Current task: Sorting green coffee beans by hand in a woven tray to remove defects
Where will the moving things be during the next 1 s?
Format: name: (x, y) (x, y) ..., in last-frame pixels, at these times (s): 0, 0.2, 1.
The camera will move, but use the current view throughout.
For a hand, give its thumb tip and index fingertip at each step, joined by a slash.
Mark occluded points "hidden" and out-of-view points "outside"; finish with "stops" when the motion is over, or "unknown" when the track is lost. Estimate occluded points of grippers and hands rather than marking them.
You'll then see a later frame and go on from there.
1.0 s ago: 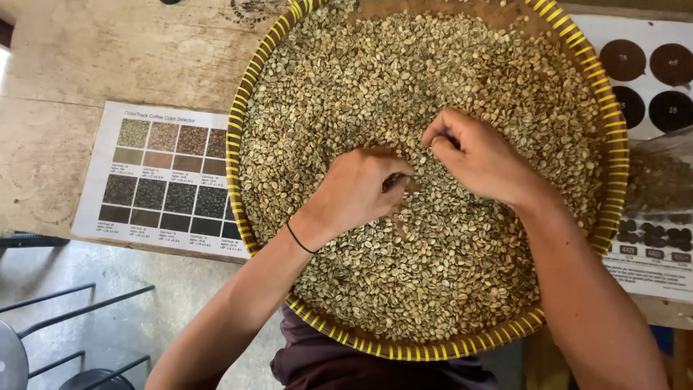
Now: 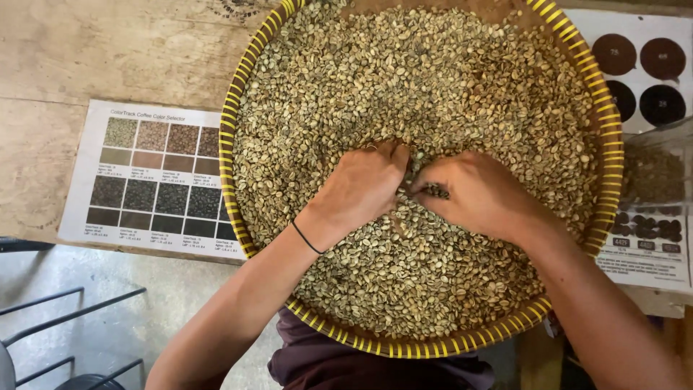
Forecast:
right hand: (421, 196)/(419, 192) (416, 202)/(413, 197) (450, 164)/(442, 173)

